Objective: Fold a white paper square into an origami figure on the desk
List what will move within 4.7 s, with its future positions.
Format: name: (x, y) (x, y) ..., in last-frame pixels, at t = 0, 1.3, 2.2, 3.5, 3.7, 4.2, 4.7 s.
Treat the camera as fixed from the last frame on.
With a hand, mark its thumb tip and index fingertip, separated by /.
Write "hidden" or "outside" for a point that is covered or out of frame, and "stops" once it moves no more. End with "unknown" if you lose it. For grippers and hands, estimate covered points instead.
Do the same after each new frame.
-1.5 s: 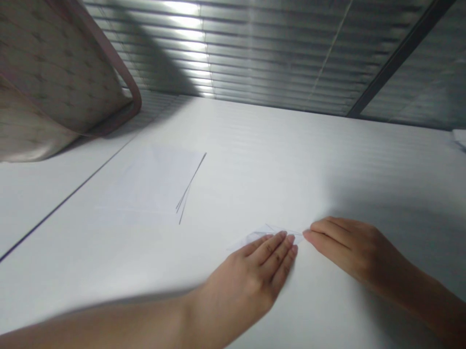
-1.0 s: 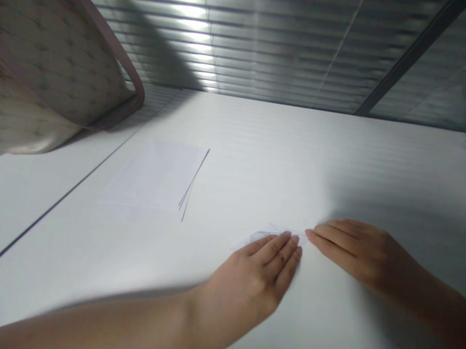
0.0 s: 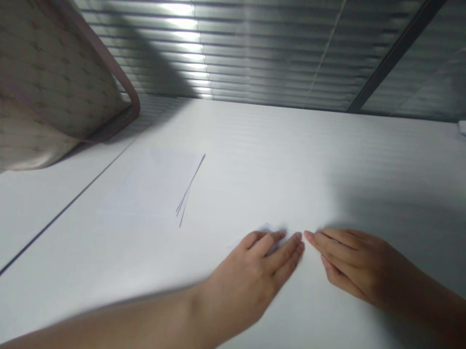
right hand: (324, 253)/(302, 239) (315, 236)/(310, 240) (335, 257)/(315, 256) (338, 267)/(314, 266) (330, 262)/(308, 257) (325, 253)/(303, 234) (323, 255)/(306, 245)

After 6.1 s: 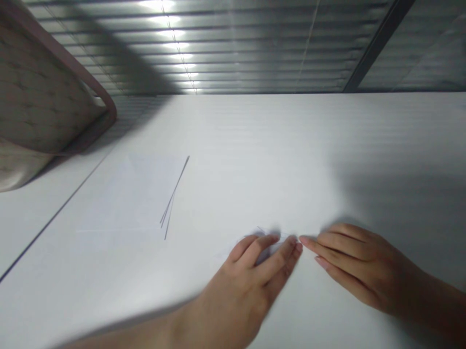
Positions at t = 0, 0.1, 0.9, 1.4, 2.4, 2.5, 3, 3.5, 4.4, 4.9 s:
left hand: (279, 282)/(299, 249) (278, 281)/(298, 248) (276, 285)/(298, 244) (286, 288)/(295, 254) (283, 295)/(296, 266) (280, 290)/(294, 262) (287, 294)/(299, 263) (290, 292)/(305, 269) (291, 295)/(313, 268) (293, 298)/(316, 268)
right hand: (324, 259)/(301, 249) (323, 260)/(302, 250) (321, 260)/(302, 248) (321, 260)/(303, 248) (318, 252)/(299, 236) (318, 246)/(302, 234) (315, 238)/(306, 238) (320, 237)/(314, 246) (324, 239)/(313, 241) (326, 242)/(312, 242)

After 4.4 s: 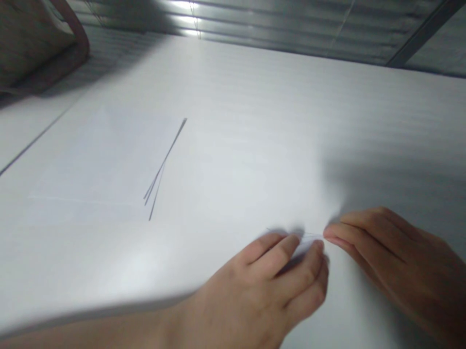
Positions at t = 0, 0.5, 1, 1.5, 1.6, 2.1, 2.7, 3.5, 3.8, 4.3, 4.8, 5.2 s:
partly folded white origami paper: (273, 246) (273, 247) (273, 248) (274, 248) (273, 248) (272, 247) (271, 245) (272, 259) (269, 258) (265, 267) (260, 271) (260, 272)
left hand: (303, 304)/(327, 272) (306, 308)/(331, 272) (307, 310)/(332, 270) (304, 303)/(330, 268) (303, 303)/(330, 270) (305, 302)/(330, 268) (275, 263)/(300, 241) (268, 254)/(284, 251) (271, 256)/(284, 251) (280, 326)/(282, 272) (270, 329)/(280, 271) (289, 329)/(275, 266)
right hand: (353, 243)/(332, 241) (357, 248)/(331, 242) (363, 264)/(330, 251) (361, 261)/(334, 250) (360, 259)/(334, 246) (349, 265)/(324, 251) (325, 243)/(314, 231) (309, 248)/(309, 259) (292, 241)/(300, 234) (287, 244)/(299, 242) (286, 243)/(299, 242) (301, 267)/(280, 260)

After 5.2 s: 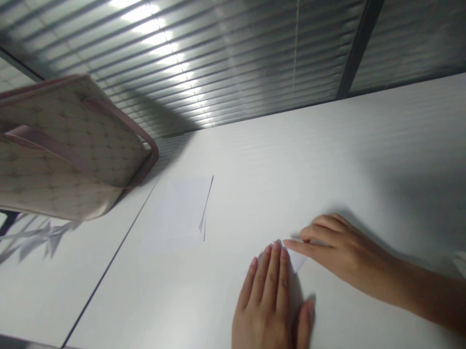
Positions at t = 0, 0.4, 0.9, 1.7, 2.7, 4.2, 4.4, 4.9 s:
partly folded white origami paper: (278, 260) (278, 263) (276, 265) (271, 264) (283, 249) (278, 248) stops
left hand: (308, 299)/(288, 255) (274, 289)/(286, 254) (285, 285)/(287, 254) (256, 289)/(261, 254) (297, 265)/(302, 252) (279, 249)/(281, 258) (278, 246)/(279, 256) (278, 249)/(275, 260)
right hand: (305, 252)/(288, 248) (309, 265)/(291, 256) (313, 264)/(293, 260) (313, 266)/(292, 255) (313, 251)/(310, 251) (305, 245)/(309, 253) (304, 241)/(309, 251) (305, 241)/(312, 251)

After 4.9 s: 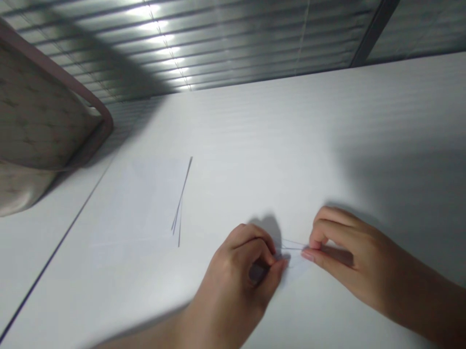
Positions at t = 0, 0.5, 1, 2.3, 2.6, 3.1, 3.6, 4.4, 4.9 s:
left hand: (279, 259)/(276, 278) (281, 256)/(277, 275) (280, 255)/(276, 273) (291, 307)/(302, 268) (294, 307)/(303, 264) (293, 307)/(301, 267) (304, 320)/(309, 270) (310, 325)/(312, 271) (308, 323)/(312, 271)
right hand: (311, 246)/(321, 261) (315, 247)/(327, 263) (308, 244)/(318, 260) (310, 243)/(319, 259) (310, 242)/(318, 256) (320, 237)/(326, 252) (324, 240)/(326, 256) (328, 238)/(333, 254) (329, 236)/(333, 252)

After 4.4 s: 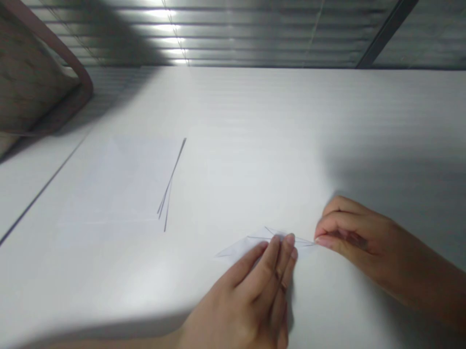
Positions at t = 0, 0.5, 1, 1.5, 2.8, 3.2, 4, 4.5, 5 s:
right hand: (318, 232)/(321, 247) (320, 230)/(322, 245) (316, 236)/(320, 250) (320, 233)/(328, 240) (323, 239)/(322, 249) (321, 239)/(320, 249) (324, 237)/(320, 250) (329, 242)/(317, 253) (323, 239)/(324, 251)

